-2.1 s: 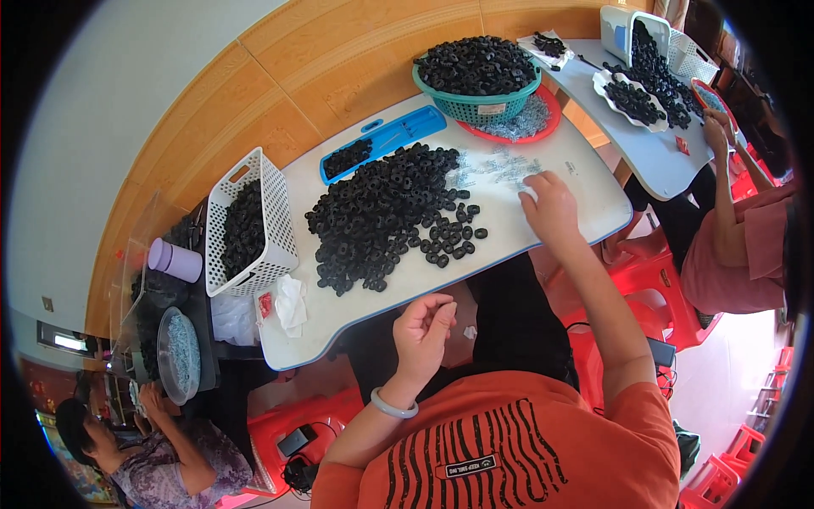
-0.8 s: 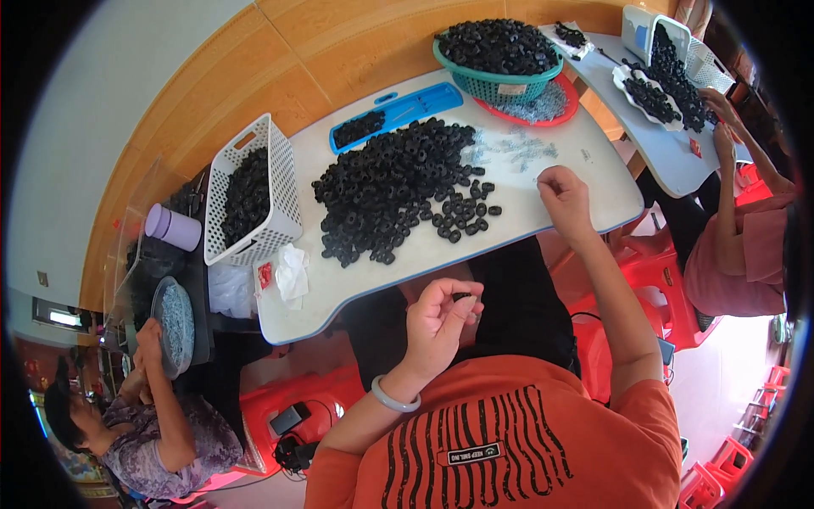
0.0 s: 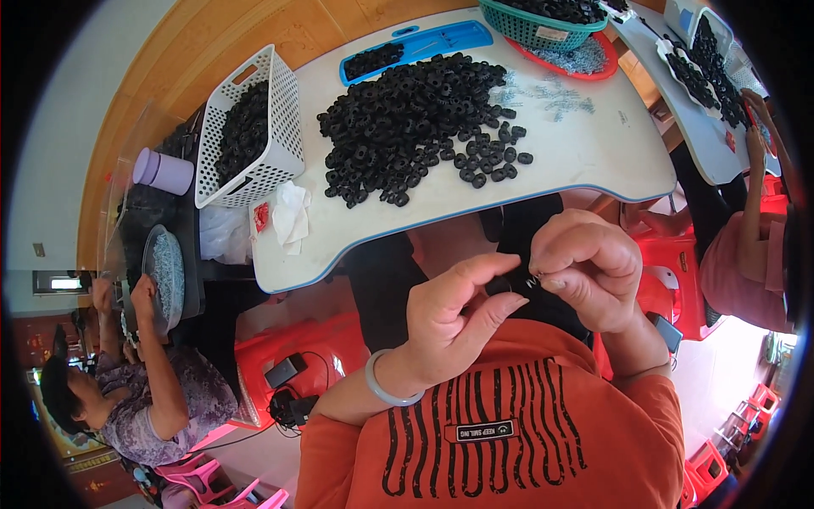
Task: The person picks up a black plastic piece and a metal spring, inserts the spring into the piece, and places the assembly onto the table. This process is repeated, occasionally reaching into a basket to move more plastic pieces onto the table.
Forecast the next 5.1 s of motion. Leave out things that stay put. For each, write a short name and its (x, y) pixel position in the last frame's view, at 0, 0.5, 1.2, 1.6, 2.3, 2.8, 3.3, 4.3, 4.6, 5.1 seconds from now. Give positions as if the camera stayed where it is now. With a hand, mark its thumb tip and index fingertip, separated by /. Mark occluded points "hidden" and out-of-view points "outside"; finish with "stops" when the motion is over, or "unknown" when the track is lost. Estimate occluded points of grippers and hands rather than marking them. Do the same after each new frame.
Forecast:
black oval plastic piece: (500, 285) (481, 282) (466, 276) (466, 276) (466, 276) (464, 279) (465, 291) (463, 296) (480, 297) (475, 310)
small metal spring: (532, 281) (496, 297) hidden hidden (468, 274) (466, 277) (467, 289) (466, 295) (484, 294) hidden
small black plastic plunger: hidden hidden hidden hidden hidden hidden (374, 198) (476, 227) (495, 290) (483, 299)
left hand: (518, 309)/(504, 286) (452, 285)/(490, 279) (442, 286)/(468, 285) (455, 284)/(487, 290) (457, 299)/(470, 287) (463, 303)/(471, 287) (466, 316)/(469, 297) (470, 326)/(464, 300) (485, 321)/(474, 300) (485, 330)/(468, 316)
right hand: (537, 298)/(543, 285) (501, 312)/(502, 300) (477, 298)/(474, 285) (477, 292)/(464, 273) (408, 223)/(403, 212) (392, 224)/(386, 216) (392, 228)/(390, 224) (479, 247)/(470, 222) (500, 305)/(486, 280) (488, 319)/(479, 301)

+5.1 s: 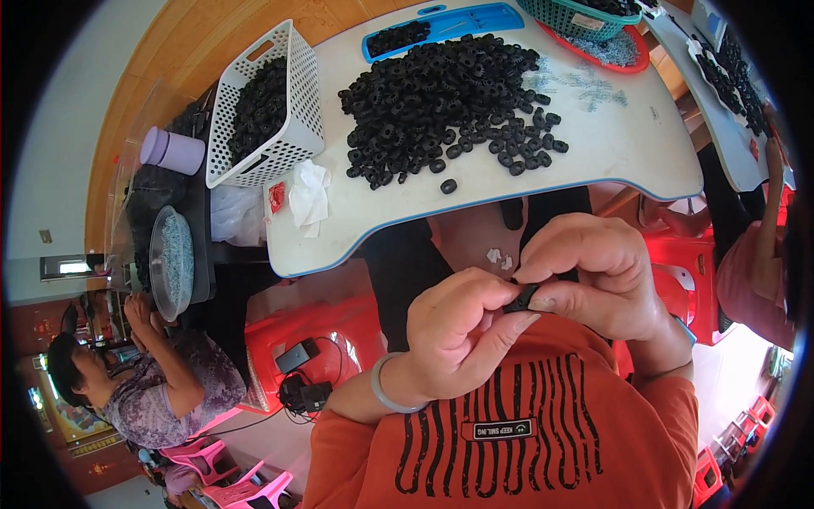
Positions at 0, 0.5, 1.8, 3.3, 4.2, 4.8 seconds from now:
black oval plastic piece: (516, 303) (526, 325) (518, 326) hidden hidden hidden
small black plastic plunger: (529, 293) (537, 322) (526, 324) hidden hidden hidden
left hand: (524, 325)/(508, 308) (530, 350)/(522, 327) (527, 347)/(525, 329) (461, 210)/(462, 175) (500, 239)/(501, 232) (520, 256)/(523, 244)
right hand: (532, 314)/(525, 294) (549, 335)/(545, 330) (528, 349)/(506, 338) (467, 187)/(464, 170) (606, 117)/(604, 109) (608, 124)/(605, 115)

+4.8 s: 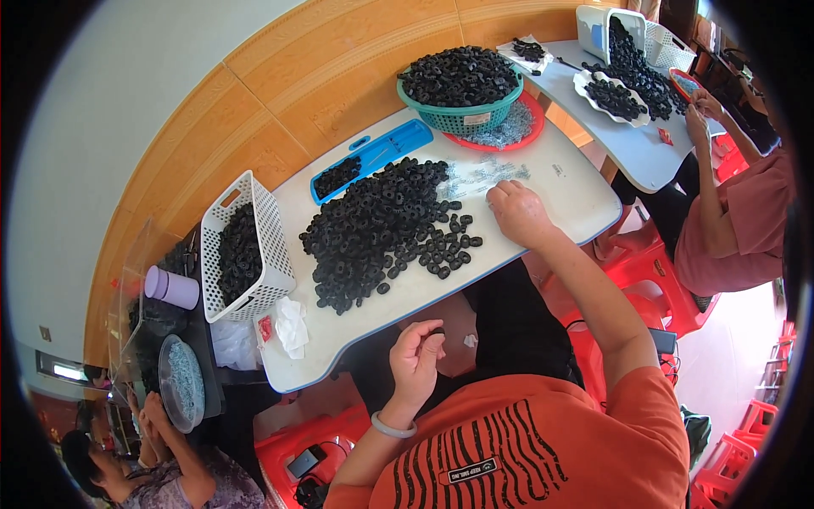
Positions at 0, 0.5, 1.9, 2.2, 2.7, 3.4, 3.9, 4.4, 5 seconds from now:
black oval plastic piece: (436, 331) (443, 334) (434, 328) (441, 324) (438, 327) (426, 355) (429, 375) (428, 386) (427, 392)
small metal spring: hidden hidden hidden hidden hidden (430, 344) (427, 367) (420, 384) (418, 388)
left hand: (434, 348)/(437, 339) (440, 351)/(443, 343) (434, 345)/(433, 339) (438, 341)/(439, 333) (437, 345)/(438, 337) (428, 372)/(423, 352) (435, 397)/(431, 369) (440, 401)/(427, 388) (442, 407)/(425, 395)
right hand: (497, 216)/(493, 210) (458, 211)/(443, 203) (478, 205)/(468, 204) (452, 209)/(439, 208) (469, 203)/(468, 202) (441, 347)/(428, 345) (436, 372)/(428, 364) (430, 396)/(420, 389) (440, 401)/(421, 393)

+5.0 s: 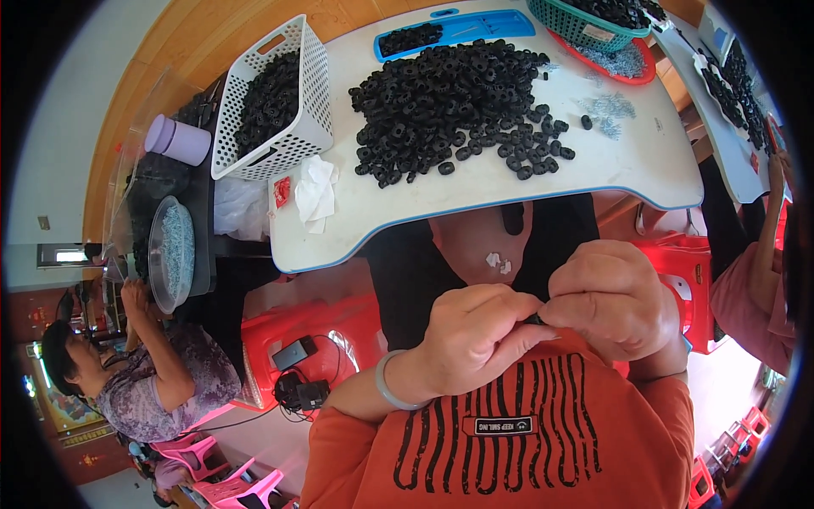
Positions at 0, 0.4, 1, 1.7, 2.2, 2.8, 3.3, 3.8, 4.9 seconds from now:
black oval plastic piece: (533, 318) (523, 315) (509, 307) (488, 302) (470, 278) (517, 302) (527, 306) (530, 306) (528, 326)
small metal spring: (534, 312) (526, 314) (511, 307) (491, 301) (471, 277) hidden hidden hidden hidden
small black plastic plunger: hidden hidden hidden (405, 168) (455, 183) (526, 297) (534, 302) (536, 301) (536, 326)
left hand: (545, 346)/(532, 324) (534, 345)/(520, 322) (519, 336)/(510, 312) (496, 332)/(489, 306) (472, 302)/(474, 283) (523, 323)/(509, 313) (530, 328)/(518, 314) (526, 331)/(520, 312) (536, 355)/(524, 332)
right hand: (558, 339)/(548, 324) (534, 329)/(532, 320) (513, 266)/(503, 261) (424, 205)/(417, 199) (456, 204)/(451, 197) (530, 300)/(520, 298) (542, 305)/(537, 306) (543, 313)/(538, 294) (538, 332)/(553, 332)

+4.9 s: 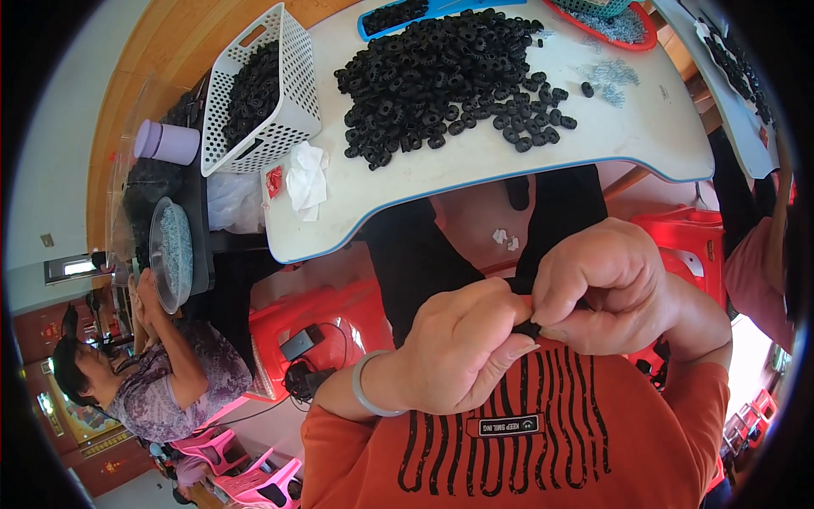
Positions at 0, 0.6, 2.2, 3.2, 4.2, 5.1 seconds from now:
black oval plastic piece: (588, 89) (588, 89) (588, 89) (602, 101) (572, 216) (521, 237)
left hand: (535, 361)/(521, 333) (533, 345)/(510, 332) (198, 142)/(197, 144) (479, 223)/(478, 215) (597, 262)/(588, 203) (531, 259)/(533, 233)
right hand: (537, 336)/(554, 338) (533, 340)/(541, 347) (511, 271)/(499, 272) (608, 103)/(605, 92) (602, 243)/(599, 205) (545, 172)/(542, 157)

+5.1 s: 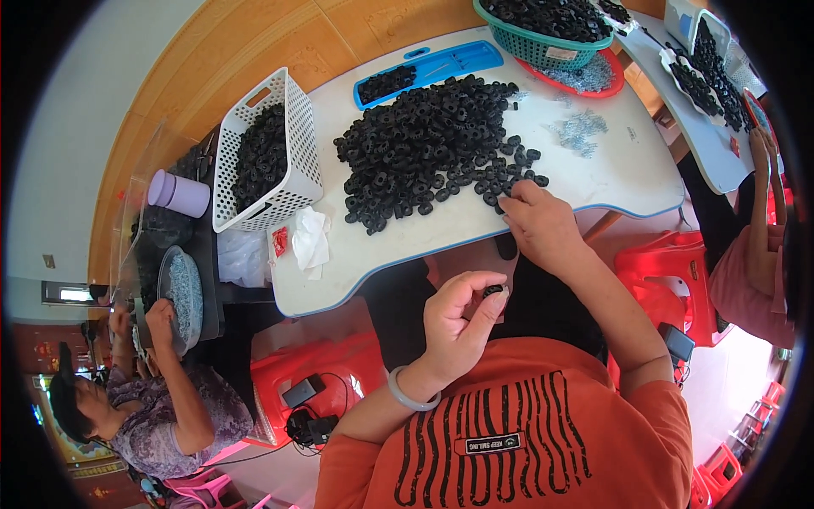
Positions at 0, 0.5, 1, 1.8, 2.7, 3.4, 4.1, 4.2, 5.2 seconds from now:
black oval plastic piece: (492, 291) (490, 290) (471, 299) (483, 289) (489, 298) (478, 292) stops
right hand: (512, 234)/(508, 223) (493, 205)/(490, 189) (496, 215)/(497, 199) (504, 189)/(504, 184) (505, 174)/(505, 173) (462, 209)/(446, 198) (476, 198)/(467, 192) (475, 196)/(466, 189) (486, 193)/(480, 188)

